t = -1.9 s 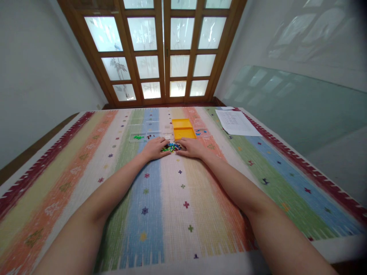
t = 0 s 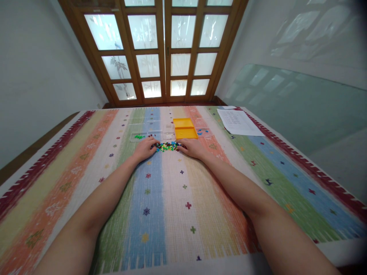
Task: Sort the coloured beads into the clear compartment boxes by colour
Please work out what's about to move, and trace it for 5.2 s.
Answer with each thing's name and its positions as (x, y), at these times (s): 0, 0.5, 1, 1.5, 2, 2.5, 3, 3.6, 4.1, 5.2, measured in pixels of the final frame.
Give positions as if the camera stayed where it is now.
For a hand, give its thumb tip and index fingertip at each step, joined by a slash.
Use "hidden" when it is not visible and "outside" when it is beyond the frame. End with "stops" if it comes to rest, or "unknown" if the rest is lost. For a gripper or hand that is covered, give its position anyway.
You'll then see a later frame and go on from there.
dark red bead: hidden hidden hidden (158, 145) (156, 144) (156, 142) (151, 136) (151, 136) hidden hidden
white bead: hidden hidden hidden hidden hidden hidden hidden hidden (155, 145) (165, 136)
left hand: (155, 147)/(160, 145) (157, 147)/(159, 147) (159, 147)/(159, 148) (155, 149)/(159, 148) (154, 148)/(157, 148) (155, 144)/(156, 145) (148, 138)/(152, 138) (149, 139)/(154, 133) (152, 148)/(156, 146) (163, 137)/(165, 135)

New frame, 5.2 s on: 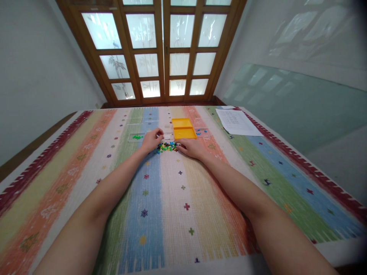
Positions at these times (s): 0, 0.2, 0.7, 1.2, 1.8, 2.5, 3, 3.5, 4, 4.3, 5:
green bead: hidden hidden hidden (151, 146) (138, 136) hidden hidden hidden hidden hidden hidden
green bead: hidden hidden hidden hidden hidden (155, 147) (155, 146) (141, 136) hidden hidden hidden
left hand: (161, 137)/(164, 136) (161, 135)/(166, 133) (150, 144)/(154, 143) (150, 148)/(151, 148) (137, 138)/(137, 137) (154, 148)/(154, 149) (154, 148)/(155, 149) (141, 138)/(141, 137) (144, 139)/(145, 138) (154, 151)/(155, 150) (150, 147)/(151, 147)

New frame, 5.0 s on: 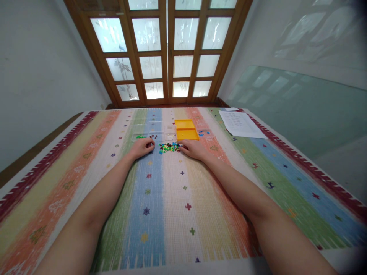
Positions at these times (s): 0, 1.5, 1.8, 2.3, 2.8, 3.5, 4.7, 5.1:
white bead: hidden hidden hidden (162, 150) (169, 140) (174, 130) hidden hidden
blue bead: hidden hidden hidden hidden hidden hidden (167, 143) (198, 121)
left hand: (153, 147)/(154, 147) (160, 151)/(161, 149) (159, 150)/(160, 149) (158, 148)/(159, 148) (158, 147)/(160, 148) (158, 147)/(160, 148) (152, 140)/(154, 141) (153, 141)/(154, 142)
right hand: (180, 148)/(177, 144) (165, 152)/(163, 152) (164, 154)/(162, 153) (163, 154)/(163, 154) (170, 142)/(169, 142) (177, 132)/(173, 131) (170, 145)/(168, 145) (200, 122)/(197, 122)

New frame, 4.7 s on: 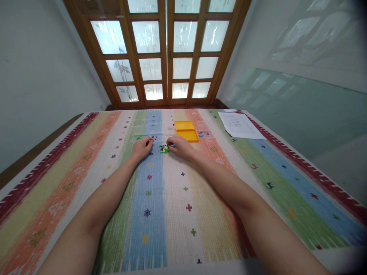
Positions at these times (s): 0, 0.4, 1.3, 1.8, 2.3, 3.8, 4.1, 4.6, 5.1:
blue bead: (167, 144) (198, 123) (202, 132) hidden hidden hidden hidden hidden hidden
dark brown bead: hidden hidden hidden hidden hidden (161, 147) (161, 148) (158, 142) (153, 137)
left hand: (152, 141)/(154, 142) (153, 142)/(155, 143) (154, 143)/(155, 144) (154, 143)/(155, 144) (154, 143)/(155, 144) (160, 148)/(161, 148) (162, 149)/(162, 150) (158, 144)/(158, 144) (150, 140)/(154, 140)
right hand: (170, 146)/(168, 146) (200, 124)/(197, 123) (204, 127)/(203, 129) (186, 145)/(183, 145) (185, 145)/(183, 145) (181, 139)/(180, 141) stops

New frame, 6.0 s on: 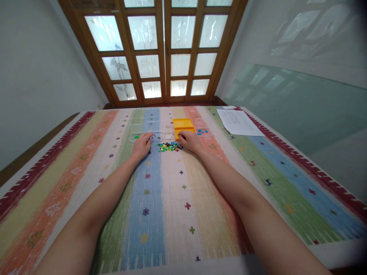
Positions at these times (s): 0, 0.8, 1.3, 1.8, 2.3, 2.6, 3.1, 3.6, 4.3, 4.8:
green bead: hidden (158, 147) (141, 136) hidden hidden hidden hidden hidden hidden hidden
green bead: hidden hidden hidden hidden (159, 149) (152, 140) (140, 136) hidden hidden hidden
left hand: (150, 140)/(155, 136) (157, 149)/(158, 150) (141, 138)/(141, 137) (155, 147)/(156, 147) (159, 151)/(160, 151) (152, 143)/(153, 142) (140, 136)/(140, 137) (153, 142)/(155, 141) (157, 146)/(158, 147) (154, 142)/(155, 142)

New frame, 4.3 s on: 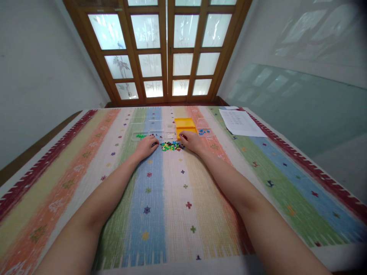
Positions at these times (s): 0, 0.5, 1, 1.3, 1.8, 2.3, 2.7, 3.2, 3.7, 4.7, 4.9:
green bead: (159, 144) (156, 140) (142, 134) hidden hidden hidden hidden hidden hidden hidden hidden
dark red bead: hidden hidden hidden hidden (161, 143) (156, 138) (153, 136) hidden hidden hidden hidden
left hand: (158, 145)/(159, 146) (156, 141)/(156, 141) (141, 134)/(142, 134) (149, 137)/(150, 136) (160, 145)/(161, 145) (155, 139)/(157, 139) (152, 137)/(153, 136) (157, 145)/(159, 143) (154, 142)/(155, 141) (145, 136)/(146, 135) (156, 144)/(158, 143)

